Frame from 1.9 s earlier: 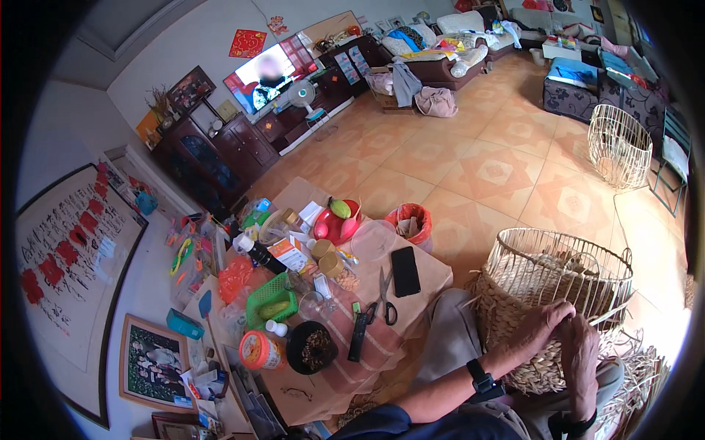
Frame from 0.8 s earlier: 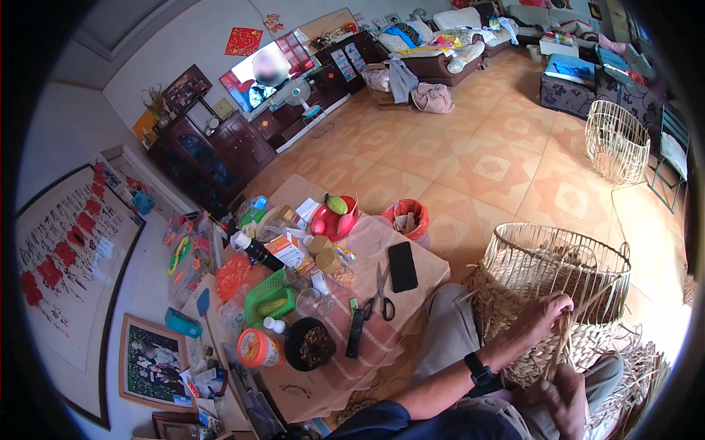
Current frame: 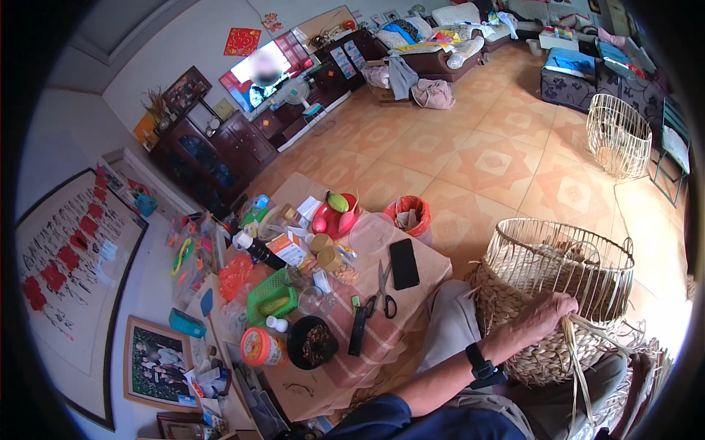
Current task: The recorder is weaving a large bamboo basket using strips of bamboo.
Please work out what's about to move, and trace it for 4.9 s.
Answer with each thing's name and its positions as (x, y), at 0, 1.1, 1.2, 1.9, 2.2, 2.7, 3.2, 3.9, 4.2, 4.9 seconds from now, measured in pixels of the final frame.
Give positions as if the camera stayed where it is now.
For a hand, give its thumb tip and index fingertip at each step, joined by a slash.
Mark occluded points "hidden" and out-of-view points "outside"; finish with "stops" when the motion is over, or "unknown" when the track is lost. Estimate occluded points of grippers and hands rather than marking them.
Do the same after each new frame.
bunch of long weaving strips: (575, 341) (565, 331) (565, 331) (582, 329) (602, 307) (595, 306) (597, 300) (586, 313) (581, 321) (576, 309)
left hand: (563, 311)/(570, 308) (565, 309)/(569, 307) (565, 308)/(569, 306) (559, 312)/(568, 307) (563, 323)/(563, 309) (566, 316)/(569, 309) (563, 321)/(572, 301) (560, 334)/(567, 311) (551, 343)/(566, 317) (554, 325)/(559, 311)
right hand: (634, 361)/(635, 363) (560, 355)/(569, 352) (560, 354)/(568, 352) (598, 349)/(589, 363) (641, 316)/(619, 324) (578, 333)/(582, 323) (609, 286)/(607, 293) (587, 298)/(587, 298) (582, 300)/(584, 302) (587, 301)/(587, 291)

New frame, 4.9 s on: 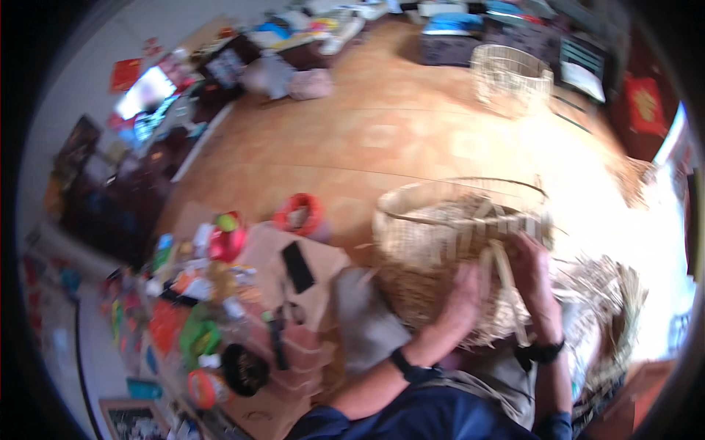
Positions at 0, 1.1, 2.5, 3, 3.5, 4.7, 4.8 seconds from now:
large half-woven basket: (460, 255) (470, 258) (472, 258) (472, 257) (471, 257) (474, 264) (474, 264)
bunch of long weaving strips: (499, 264) (518, 255) (503, 253) (498, 251) (488, 268) (495, 285) (501, 281)
left hand: (480, 285)/(481, 270) (492, 286)/(488, 271) (506, 270)/(494, 274) (510, 266)/(498, 275) (481, 271)/(469, 281) (451, 260)/(469, 260) (452, 263)/(469, 260)
right hand: (509, 253)/(506, 244) (517, 242)/(513, 230) (536, 253)/(537, 256) (530, 254)/(534, 266) (514, 265)/(517, 272) (553, 297)/(543, 298) (583, 294)/(575, 288)

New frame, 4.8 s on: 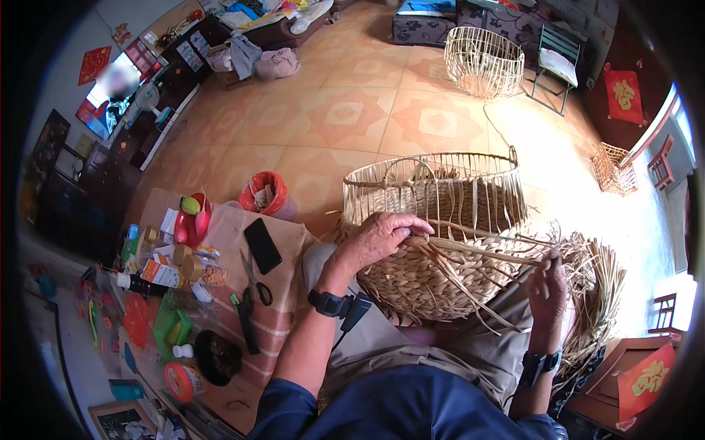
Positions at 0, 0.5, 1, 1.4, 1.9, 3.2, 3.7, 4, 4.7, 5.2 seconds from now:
bunch of long weaving strips: (463, 251) (458, 248) (460, 252) (455, 249) (461, 228) (446, 200) (441, 199) (437, 212) (442, 220) (441, 229)
left hand: (411, 234)/(428, 231) (423, 238)/(426, 230) (436, 238)/(437, 232) (430, 250)/(437, 236) (438, 244)/(435, 237) (439, 252)/(441, 230) (437, 249)/(435, 235) (443, 233)/(434, 236) (439, 238)/(433, 238) (421, 219)/(424, 219)
right hand: (550, 263)/(542, 257) (533, 273)/(526, 280) (452, 280)/(457, 278) (449, 267)/(444, 272) (464, 244)/(469, 232) (442, 222)/(451, 224) (443, 220)/(446, 212) (458, 232)/(464, 216) (459, 234)/(459, 235) (445, 253)/(452, 251)

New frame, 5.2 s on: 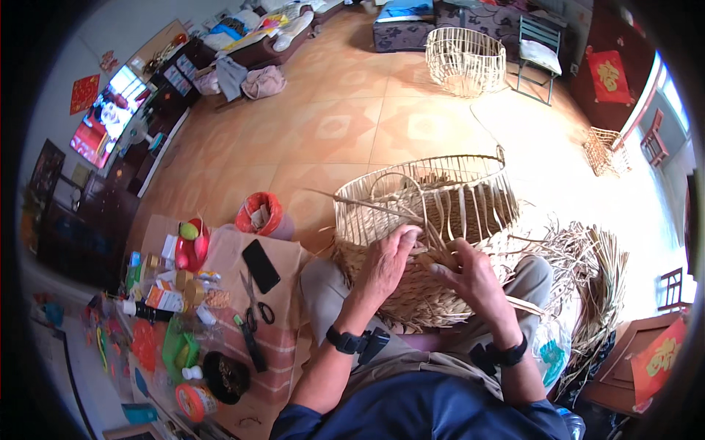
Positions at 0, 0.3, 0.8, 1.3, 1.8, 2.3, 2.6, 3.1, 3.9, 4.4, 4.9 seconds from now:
large half-woven basket: (426, 239) (430, 238) (450, 236) (450, 234) (432, 237) (437, 233) (434, 237) (436, 241) (428, 241) stops
bunch of long weaving strips: (435, 239) (453, 256) (462, 281) (451, 299) (436, 302) (459, 281) (461, 274) (474, 278) (467, 276) (469, 279) (464, 281)
flat dried strip bundle: hidden hidden hidden hidden hidden hidden hidden hidden (465, 228) (471, 230) (456, 242)
left hand: (413, 231)/(417, 229) (411, 243)/(418, 236) (393, 246)/(397, 233) (379, 243)/(379, 232) (372, 251)/(362, 237) (393, 250)/(399, 237) (405, 249)/(412, 237) (413, 253)/(421, 239) (427, 249)/(427, 236) (428, 250)/(427, 227) (424, 250)/(425, 226)
right hand: (440, 262)/(448, 260) (502, 238)/(490, 242) (539, 302)/(507, 318) (524, 337)/(521, 338) (473, 326)/(476, 320) (524, 341)/(527, 333) (539, 316)/(542, 311) (609, 271)/(610, 262) (482, 242)/(493, 241) (489, 245)/(499, 249) (480, 252)/(488, 257)

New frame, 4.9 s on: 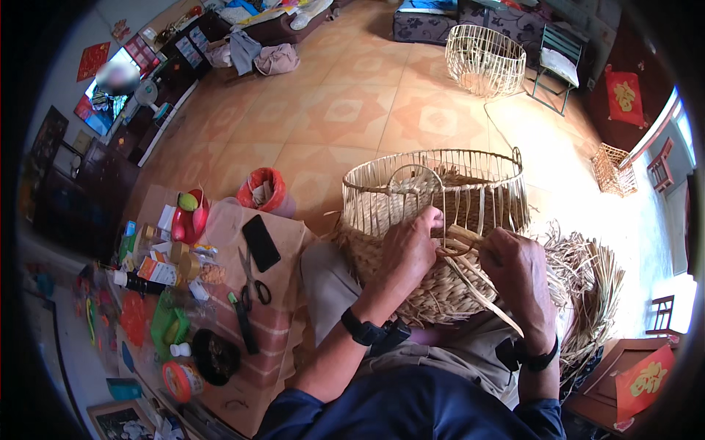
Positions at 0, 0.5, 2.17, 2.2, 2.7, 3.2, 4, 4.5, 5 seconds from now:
bunch of long weaving strips: (468, 275) (464, 273) (461, 258) (459, 256) (473, 260) (476, 252) (482, 211) (472, 202) (466, 208)
flat dried strip bundle: (465, 234) (459, 235) (489, 264) (480, 277) (470, 324) (552, 231) (487, 185) (494, 207) (500, 230)
left hand: (431, 240)/(435, 216) (433, 240)/(438, 218) (432, 234)/(443, 232) (432, 235)/(443, 233) (430, 252)/(444, 243) (436, 251)/(434, 235) (451, 262)/(454, 231) stops
right hand: (489, 247)/(496, 253) (479, 249)/(488, 253) (488, 264)/(489, 251) (482, 274)/(484, 259) (461, 330)/(471, 324) (519, 241)/(509, 245) (478, 199)/(479, 204) (463, 218)/(462, 216) (472, 231)/(474, 207)

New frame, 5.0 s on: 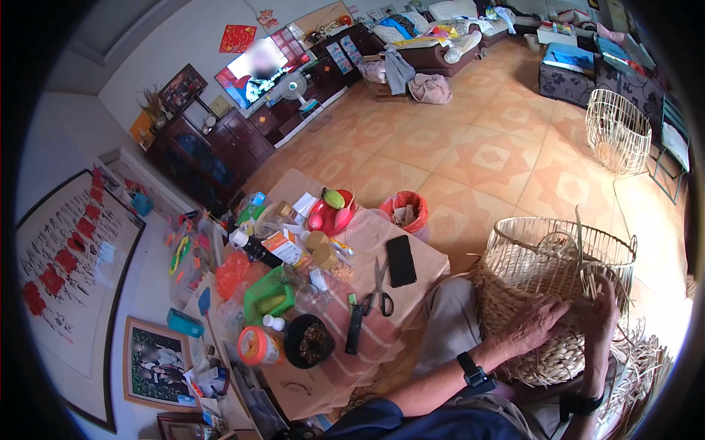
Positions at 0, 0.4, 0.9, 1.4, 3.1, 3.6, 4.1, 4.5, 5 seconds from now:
bunch of long weaving strips: (586, 284) (587, 300) (583, 300) (572, 297) (572, 339) (573, 349) (565, 334) (555, 322) (562, 329)
flat dried strip bundle: (606, 312) (603, 330) (595, 320) (600, 318) hidden hidden (579, 311) (562, 306) (562, 315)
left hand: (559, 326)/(569, 301) (567, 322)/(572, 303) (570, 313)/(567, 304) (547, 309)/(540, 307) (557, 308)/(561, 292) (555, 308)/(558, 303) (551, 313)/(555, 302) (546, 303)/(558, 286) (551, 313)/(553, 305)
right hand: (584, 307)/(592, 285) (585, 332)/(590, 320) (580, 320)/(580, 319) (585, 315)/(584, 316) (634, 360)/(631, 350) unknown

